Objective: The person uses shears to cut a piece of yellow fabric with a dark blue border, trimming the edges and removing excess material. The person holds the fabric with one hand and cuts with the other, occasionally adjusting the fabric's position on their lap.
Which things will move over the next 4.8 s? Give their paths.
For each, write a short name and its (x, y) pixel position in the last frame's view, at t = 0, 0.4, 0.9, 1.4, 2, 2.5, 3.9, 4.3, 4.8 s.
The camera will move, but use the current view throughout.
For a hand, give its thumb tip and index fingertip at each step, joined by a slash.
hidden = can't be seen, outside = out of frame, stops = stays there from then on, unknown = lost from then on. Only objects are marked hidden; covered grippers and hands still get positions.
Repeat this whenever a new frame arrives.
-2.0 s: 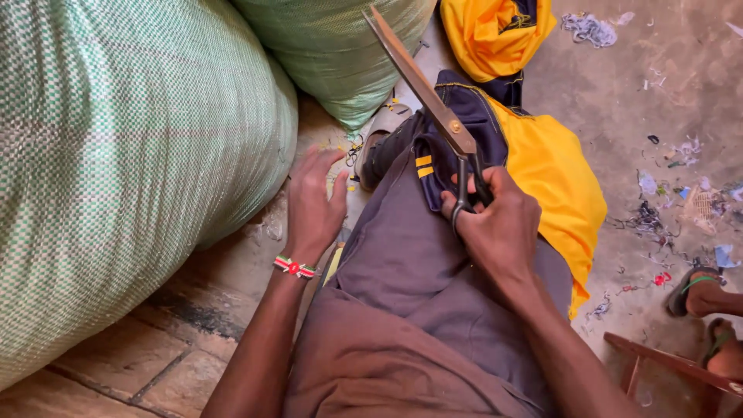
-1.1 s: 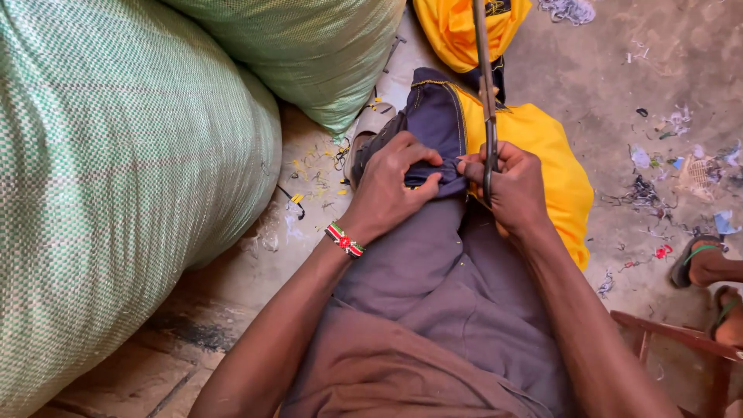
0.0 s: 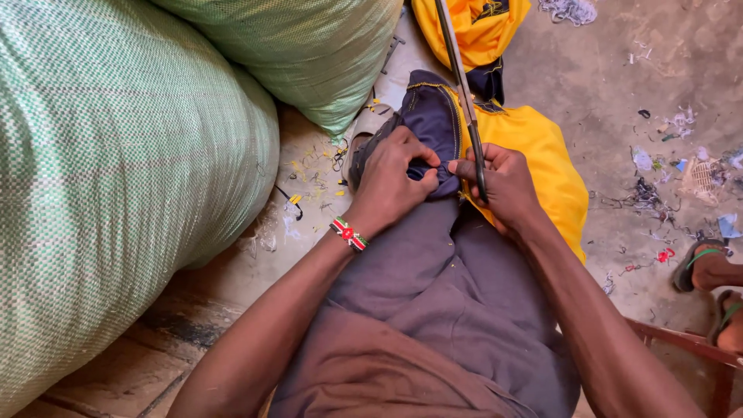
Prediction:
large metal shears with black handles: (467, 102) (465, 103) (468, 102) (464, 100) (487, 134) (540, 223) (523, 217) (517, 217) (541, 236)
yellow shirt with dark blue sleeves and collar: (525, 142) (524, 145) (527, 147) (511, 134) (498, 171) (508, 171) (509, 167) (503, 167) (501, 167)
left hand: (433, 175)/(432, 167) (445, 175)/(441, 173) (449, 162)/(445, 174) (442, 158)/(452, 167) (419, 160)/(427, 166) (429, 151)/(433, 161) (430, 148)/(438, 154) (425, 147)/(435, 151) (426, 146)/(426, 152)
right hand: (453, 167)/(471, 167) (458, 168)/(474, 168) (457, 162)/(473, 165) (470, 156)/(465, 161) (486, 206)/(520, 207) (572, 297)/(612, 297) (548, 282)/(587, 279) (534, 285)/(577, 284) (554, 303)/(597, 303)

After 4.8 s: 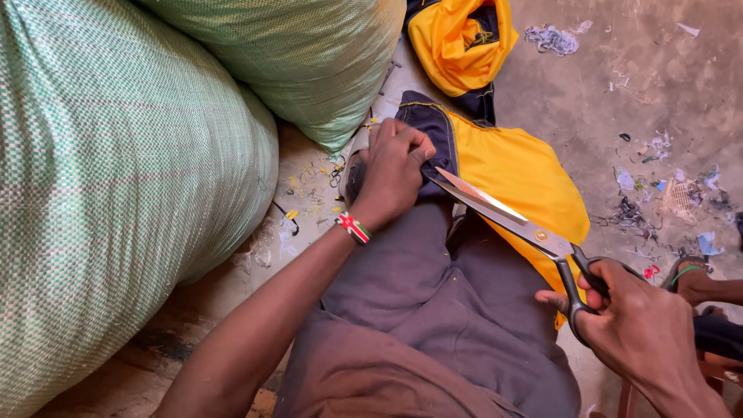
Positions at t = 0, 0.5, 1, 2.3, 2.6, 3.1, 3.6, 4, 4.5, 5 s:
large metal shears with black handles: (539, 237) (537, 230) (529, 214) (450, 143) (494, 198) (493, 224) (486, 205) (486, 211) (519, 228) (516, 227)
yellow shirt with dark blue sleeves and collar: (499, 171) (509, 169) (506, 163) (476, 160) (477, 167) (492, 171) (479, 161) (481, 163) (486, 164) (517, 167)
left hand: (427, 151)/(427, 157) (421, 165)/(429, 159) (421, 167)/(424, 159) (415, 184)/(401, 181) (428, 205)/(403, 156) (435, 214)/(425, 167) (429, 191)/(423, 144) (433, 200)/(425, 157) (438, 170)/(439, 151) (474, 206)/(475, 165)
right hand: (553, 303)/(595, 301) (543, 295)/(595, 298) (548, 276)/(600, 282) (431, 217)/(460, 214) (505, 273)/(525, 259) (498, 304)/(532, 280) (493, 280)/(529, 274) (486, 294)/(528, 269) (520, 296)/(555, 297) (512, 304)/(559, 300)

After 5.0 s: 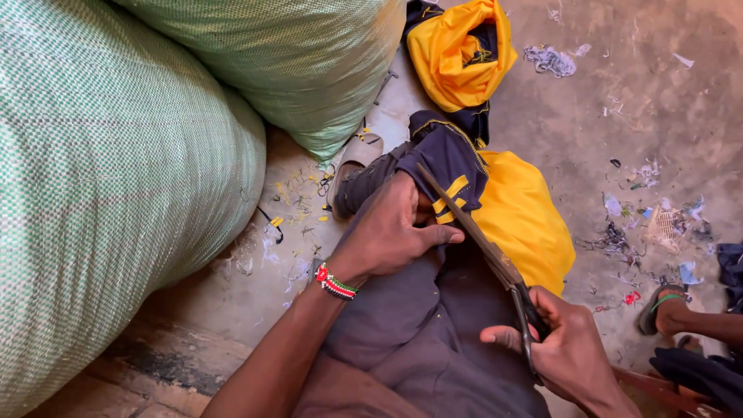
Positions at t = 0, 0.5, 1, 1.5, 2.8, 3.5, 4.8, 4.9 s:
large metal shears with black handles: (497, 259) (496, 258) (492, 257) (497, 247) (522, 219) (513, 234) (537, 224) (551, 225)
yellow shirt with dark blue sleeves and collar: (502, 206) (503, 201) (499, 198) (501, 194) (444, 266) (446, 265) (438, 250) (436, 251)
left hand: (454, 242)/(458, 197) (448, 232)/(452, 186) (448, 253)/(457, 210) (437, 251)/(450, 201) (407, 193)/(408, 183) (391, 192)/(395, 192) (334, 202)/(320, 183) (331, 191)/(337, 188)
right hand: (486, 340)/(533, 340) (479, 340)/(529, 333) (485, 338)/(533, 334) (491, 320)/(539, 320) (507, 279)/(538, 294) (541, 301)/(590, 277) (531, 283)/(565, 295) (540, 285)/(566, 299)

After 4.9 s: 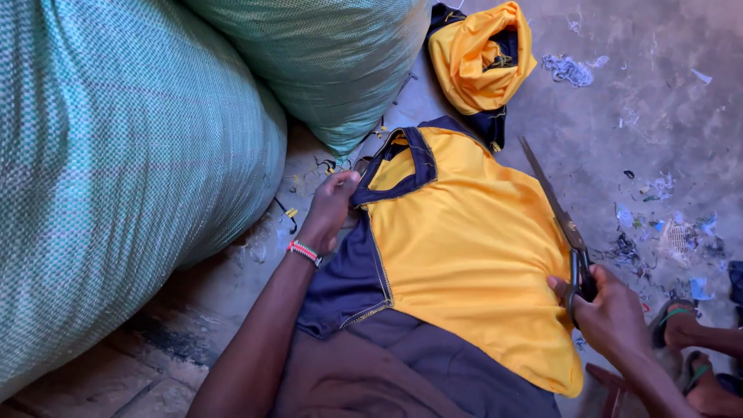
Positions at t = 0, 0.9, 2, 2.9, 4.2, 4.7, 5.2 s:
large metal shears with black handles: (568, 225) (586, 248) (544, 208) (546, 208) (544, 268) (526, 267) (503, 250)
yellow shirt with dark blue sleeves and collar: (453, 244) (479, 273) (465, 269) (464, 266) (472, 271) (462, 263) (459, 259)
left hand: (355, 179)/(359, 178) (464, 189)/(464, 156) (441, 174)/(446, 176) (447, 207)/(448, 189) (453, 194)/(446, 173) (430, 163)/(435, 164) (431, 172)/(434, 170)
right hand: (554, 284)/(579, 299) (562, 303)/(579, 304) (520, 257)/(544, 270) (521, 255)/(545, 268) (547, 326)/(562, 336) (559, 321)/(565, 332) (530, 298)/(543, 312)

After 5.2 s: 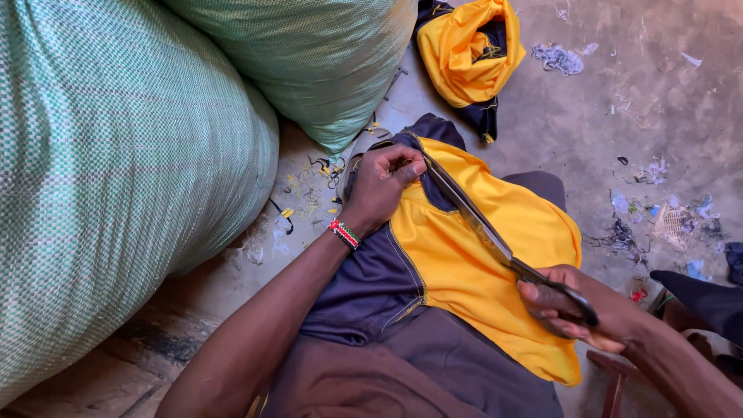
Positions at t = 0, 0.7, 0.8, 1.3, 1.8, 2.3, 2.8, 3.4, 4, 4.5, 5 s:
large metal shears with black handles: (497, 244) (498, 241) (505, 241) (509, 244) (509, 252) (509, 254) (511, 256) (508, 263) (497, 252) (487, 234) (479, 225)
left hand: (420, 170)/(423, 168) (418, 166)/(421, 169) (419, 172)/(425, 159) (429, 171)/(433, 173) (415, 167)/(419, 147) (417, 164)/(421, 165) (409, 163)/(411, 168) (425, 170)/(428, 170) (413, 155)/(416, 155) (405, 148)/(408, 146) (408, 151)/(410, 148)
right hand: (526, 291)/(539, 303) (518, 300)/(531, 312) (527, 296)/(533, 310) (531, 292)/(545, 314) (532, 301)/(546, 318) (533, 300)/(546, 320) (543, 307)/(543, 321) (554, 298)/(545, 320) (525, 297)/(541, 317) (533, 266)/(529, 291) (510, 266)/(528, 284)

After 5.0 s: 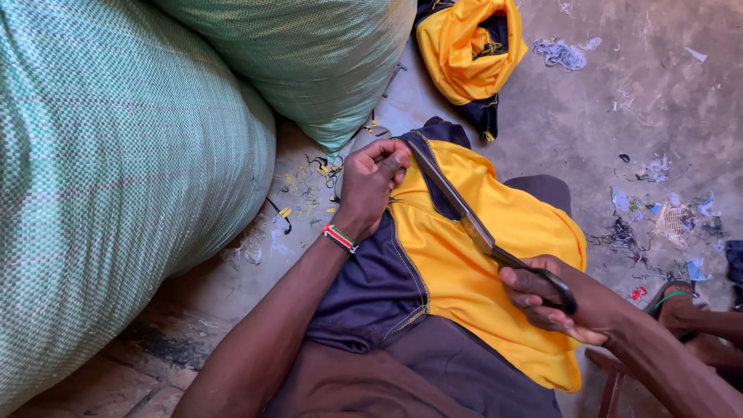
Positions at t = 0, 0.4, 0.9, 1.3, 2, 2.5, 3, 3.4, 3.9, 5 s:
large metal shears with black handles: (478, 232) (490, 178) (448, 121) (492, 106) (492, 110) (483, 114) (474, 132) (480, 142) (477, 120) (537, 190)
yellow shirt with dark blue sleeves and collar: (453, 261) (441, 259) (458, 263) (454, 253) (445, 246) (440, 253) (438, 266) (446, 270) (451, 248) (474, 231)
left hand: (406, 157)/(408, 154) (295, 179)/(300, 175) (413, 157)/(428, 125) (432, 166)/(447, 141) (440, 181)/(448, 149) (437, 173)/(444, 156) (429, 184)/(428, 183) (429, 184)/(432, 179) (420, 166)/(427, 160) (417, 126)/(428, 122)
right hand: (510, 274)/(528, 293) (485, 242)/(517, 250) (456, 194)/(459, 179) (467, 163)/(484, 165) (469, 159)/(484, 159) (464, 164)/(483, 159) (454, 187)/(469, 183) (456, 193)/(470, 193) (457, 174)/(471, 175) (559, 250)/(597, 248)

